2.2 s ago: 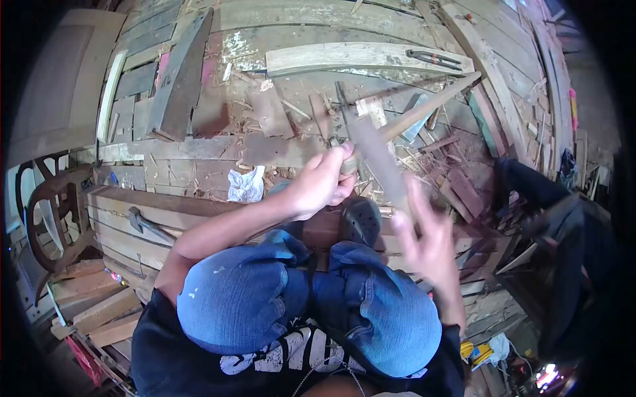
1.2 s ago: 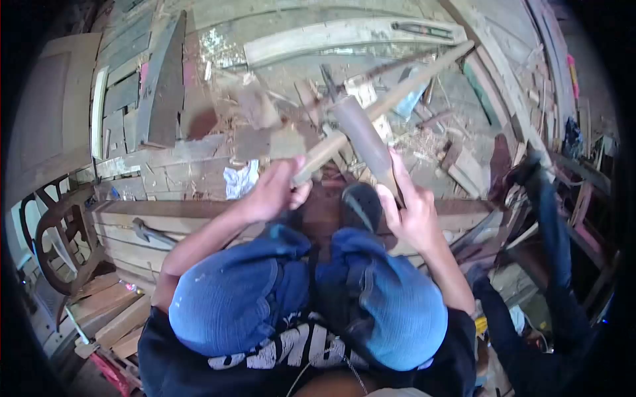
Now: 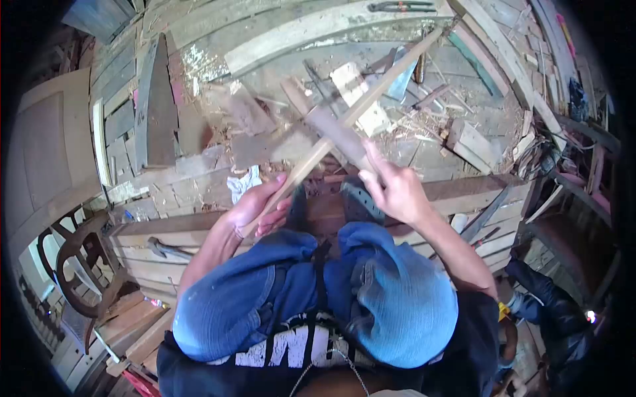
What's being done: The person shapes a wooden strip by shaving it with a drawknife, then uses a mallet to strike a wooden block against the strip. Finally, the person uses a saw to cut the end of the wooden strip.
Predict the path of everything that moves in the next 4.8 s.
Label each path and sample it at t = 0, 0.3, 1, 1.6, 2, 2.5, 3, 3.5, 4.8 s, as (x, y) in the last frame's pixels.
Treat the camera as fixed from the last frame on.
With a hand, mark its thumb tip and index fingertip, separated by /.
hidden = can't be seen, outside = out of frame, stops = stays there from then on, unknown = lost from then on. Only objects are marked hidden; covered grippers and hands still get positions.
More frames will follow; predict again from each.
long thin wooden strip: (343, 126) (342, 127) (344, 120) (340, 124) (342, 117) (331, 136) (334, 131) (323, 145) (322, 157)
wide brown rasp with wooden handle: (345, 142) (352, 138) (361, 122) (399, 91) (402, 82) (349, 131) (356, 120) (345, 129) (351, 128)
left hand: (282, 171)/(279, 206) (279, 176)/(276, 210) (275, 175)/(270, 208) (262, 182)/(272, 213) (312, 143)/(318, 157) (294, 184)/(295, 174) (287, 186)/(285, 191) (282, 174)/(293, 198) (300, 178)/(299, 197)
right hand: (380, 151)/(388, 120) (383, 156)/(390, 125) (395, 132)/(399, 107) (404, 117)/(414, 99) (402, 101)/(413, 106) (375, 135)/(389, 132) (369, 134)/(385, 132) (349, 152)/(366, 149) (355, 165)/(371, 157)

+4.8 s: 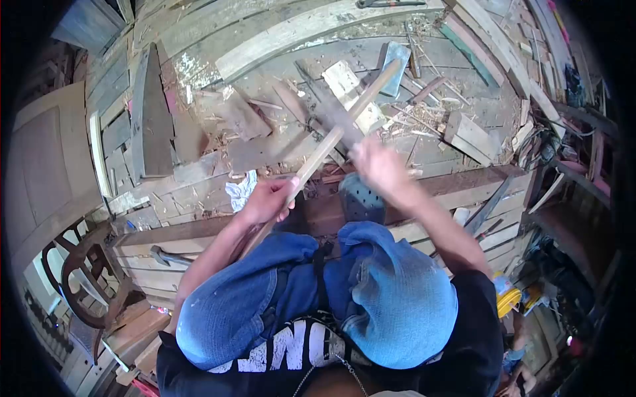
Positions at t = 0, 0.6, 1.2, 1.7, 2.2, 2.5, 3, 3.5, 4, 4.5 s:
long thin wooden strip: (316, 159) (316, 155) (319, 155) (322, 153) (321, 156) (324, 150) (323, 145) (322, 146) stops
wide brown rasp with wooden handle: (344, 127) (359, 119) (398, 73) (398, 75) (378, 103) (370, 111) (373, 108) (355, 111) (327, 151) (330, 149)
left hand: (295, 181)/(296, 200) (289, 184)/(294, 199) (290, 188)/(288, 211) (291, 190)/(292, 210) (284, 187)/(293, 200) (287, 184)/(294, 200) (297, 183)/(296, 199) (293, 181)/(292, 198) (292, 181)/(287, 201) (292, 174)/(302, 186)
right hand: (351, 165)/(367, 156) (376, 125)/(389, 123) (394, 91)/(404, 93) (396, 94)/(407, 95) (386, 120)/(400, 120) (380, 134)/(393, 131) (377, 134)/(388, 131) (370, 130)/(383, 125) (351, 155)/(364, 146) (350, 158)/(365, 151)

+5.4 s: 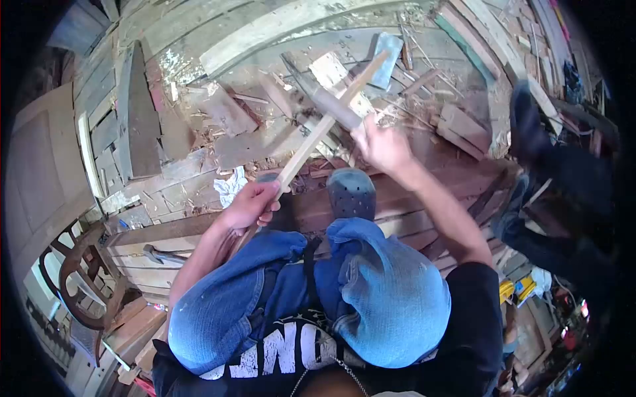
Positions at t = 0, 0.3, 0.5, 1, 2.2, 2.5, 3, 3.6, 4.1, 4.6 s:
wide brown rasp with wooden handle: (342, 113) (361, 86) (347, 100) (362, 80) (386, 75) (388, 68) (385, 69) (385, 69) (391, 73) (398, 97)
left hand: (277, 181)/(279, 199) (276, 187)/(289, 196) (273, 189)/(286, 200) (270, 193)/(283, 203) (271, 196)/(279, 208) (271, 196)/(277, 210) (271, 195)/(278, 206) (273, 197)/(278, 210) (275, 200)/(278, 214) (276, 194)/(285, 207)
right hand: (364, 122)/(376, 114) (371, 106)/(384, 99) (367, 112)/(378, 109) (378, 91)/(390, 90) (379, 96)/(390, 99) (382, 89)/(392, 91) (378, 94)/(386, 96) (379, 99)/(390, 99) (382, 94)/(391, 98) (392, 116)/(404, 117)

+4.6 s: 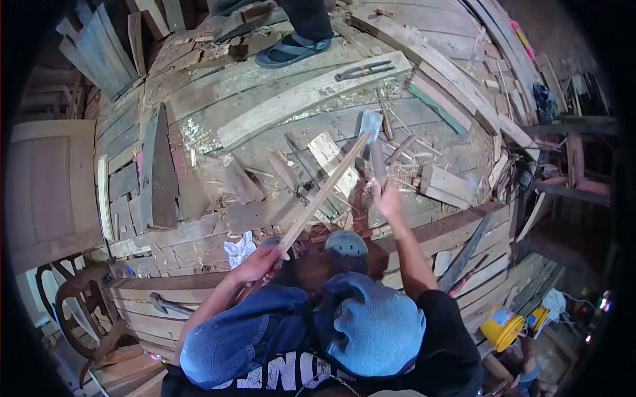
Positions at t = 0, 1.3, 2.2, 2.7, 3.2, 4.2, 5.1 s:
long thin wooden strip: (307, 213) (310, 212) (316, 215) (299, 210) (299, 214) (284, 233) (280, 233)
wide brown rasp with wooden handle: (379, 165) hidden hidden (355, 169) (217, 129) (244, 124) (240, 125)
left hand: (281, 247)/(288, 259) (279, 242)/(277, 265) (287, 251)/(282, 266) (282, 250)/(276, 265) (285, 253)/(279, 258) (264, 283)/(262, 290) (266, 285)/(266, 290)
right hand: (375, 182)/(386, 181) (347, 166)/(351, 166) (361, 163)/(378, 161) (351, 167)/(361, 161) (228, 150)/(232, 145) (251, 142)/(256, 134) (249, 122)/(256, 118)

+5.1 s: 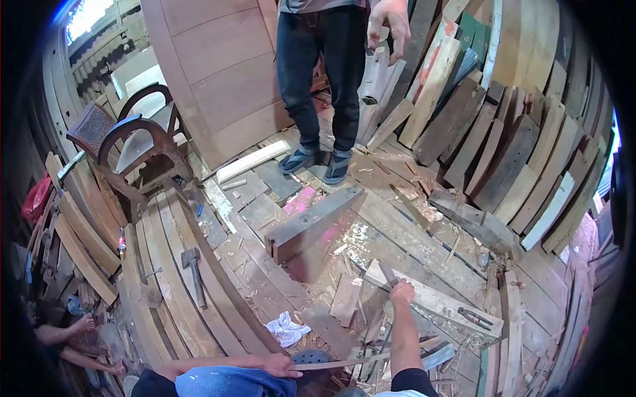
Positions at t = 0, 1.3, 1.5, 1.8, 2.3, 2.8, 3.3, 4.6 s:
long thin wooden strip: (348, 363) (358, 354) (350, 361) (364, 363) (384, 374) (391, 380) (380, 367) (432, 366)
long grey metal file: hidden (377, 108) (383, 106) (368, 164) (438, 370) (438, 388) (388, 370) (415, 370)
left hand: (303, 376)/(289, 373) (306, 371)/(288, 371) (306, 374)/(288, 371) (311, 378)/(293, 375) (341, 380)/(331, 379) (359, 380)/(343, 384) (361, 362)/(348, 379) (387, 377)/(370, 388)
right hand: (399, 283)/(402, 284) (410, 99)/(373, 83) (386, 103)/(374, 93) (376, 162)/(374, 153) (438, 372)/(427, 379) (436, 386)/(430, 390) (380, 386)/(391, 377) (407, 381)/(412, 380)

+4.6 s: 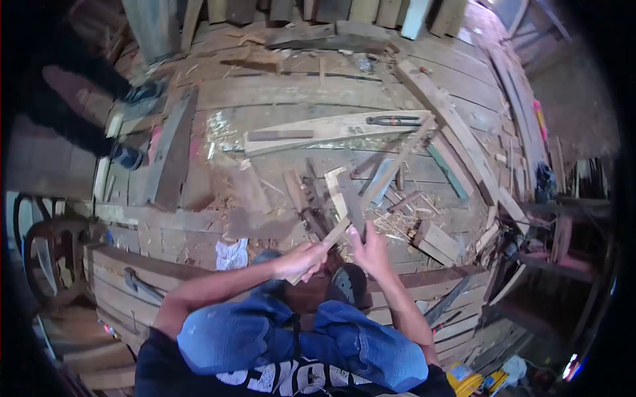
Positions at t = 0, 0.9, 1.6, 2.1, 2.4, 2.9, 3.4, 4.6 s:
long thin wooden strip: (368, 197) (372, 231) (393, 226) (378, 239) (372, 241) (362, 247) (369, 244) (376, 233)
long grey metal file: (355, 210) (357, 229) (376, 253) (383, 241) (379, 239) (334, 280) (365, 256) (402, 224)
left hand: (327, 239)/(322, 262) (318, 275)/(307, 291) (346, 266)/(337, 287) (342, 269)/(343, 291) (326, 272)/(319, 299) (323, 267)/(330, 290) (321, 265)/(343, 280) (325, 264)/(322, 285)
right hand: (354, 229)/(360, 223) (356, 248)/(363, 234) (371, 271)/(380, 262) (379, 258)/(383, 256) (378, 256)/(382, 254) (348, 302)/(357, 293) (356, 291)/(371, 285) (385, 255)/(396, 255)

